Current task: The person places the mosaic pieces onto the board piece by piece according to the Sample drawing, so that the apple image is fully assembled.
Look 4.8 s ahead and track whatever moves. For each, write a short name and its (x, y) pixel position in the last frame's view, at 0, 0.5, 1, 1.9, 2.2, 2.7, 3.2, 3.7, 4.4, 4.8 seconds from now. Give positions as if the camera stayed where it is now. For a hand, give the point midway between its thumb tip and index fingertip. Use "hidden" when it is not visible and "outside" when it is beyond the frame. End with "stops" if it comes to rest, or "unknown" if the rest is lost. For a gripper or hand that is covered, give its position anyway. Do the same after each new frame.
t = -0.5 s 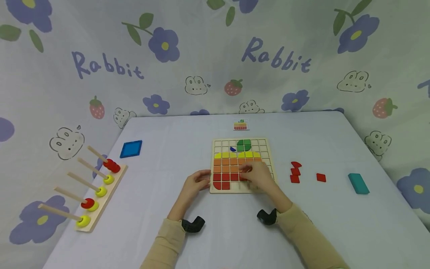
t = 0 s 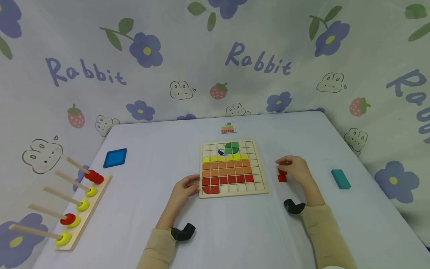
red square mosaic tile: (282, 179) (281, 180) (279, 181) (225, 187) stops
red square mosaic tile: (282, 172) (282, 172) (282, 172) (282, 172) (282, 172) (282, 172) (282, 172) (282, 172) (250, 177) (233, 184)
right hand: (275, 166) (277, 181) (276, 183) (221, 187) (219, 189) (232, 178) (276, 161) (281, 173) (248, 176) (231, 185)

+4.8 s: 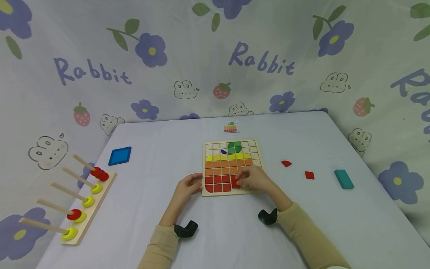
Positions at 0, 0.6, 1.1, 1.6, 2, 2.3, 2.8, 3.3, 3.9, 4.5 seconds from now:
red square mosaic tile: (310, 176) (310, 176) (310, 176) (310, 174) (309, 175) (281, 170) (245, 184) stops
red quarter-circle mosaic tile: (286, 164) (286, 164) (286, 164) (286, 164) (286, 164) (286, 164) (286, 164) (286, 164) (285, 163) (274, 167)
right hand: (233, 183) (233, 186) (271, 169) (304, 175) (305, 178) (278, 171) (241, 184) (242, 185) (284, 162) (273, 171)

